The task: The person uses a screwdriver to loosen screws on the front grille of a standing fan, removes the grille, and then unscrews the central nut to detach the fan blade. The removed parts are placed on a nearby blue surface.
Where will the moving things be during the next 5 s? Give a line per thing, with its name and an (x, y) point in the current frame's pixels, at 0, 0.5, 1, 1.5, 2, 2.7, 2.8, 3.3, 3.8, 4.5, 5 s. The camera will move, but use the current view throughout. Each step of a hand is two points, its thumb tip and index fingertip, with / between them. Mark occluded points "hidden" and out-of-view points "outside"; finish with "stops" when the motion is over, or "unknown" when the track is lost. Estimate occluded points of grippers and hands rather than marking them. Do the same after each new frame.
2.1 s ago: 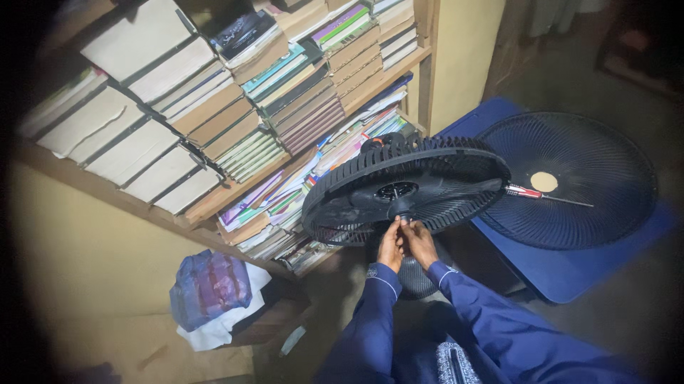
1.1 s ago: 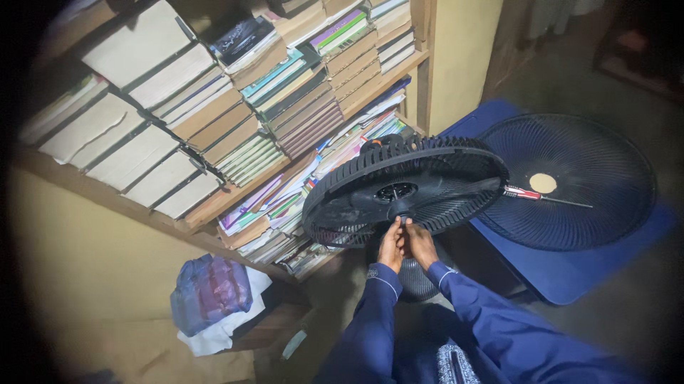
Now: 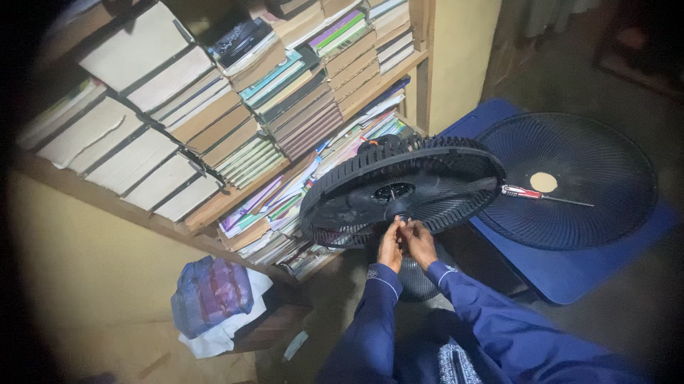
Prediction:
left hand: (396, 218)/(407, 219) (396, 215)/(405, 224) (396, 219)/(407, 222) (397, 217)/(410, 222) (398, 220)/(410, 223) (397, 219)/(404, 229) (397, 218)/(401, 232) (398, 219)/(406, 231) (396, 219)/(406, 230) (396, 219)/(406, 232) (396, 217)/(400, 233)

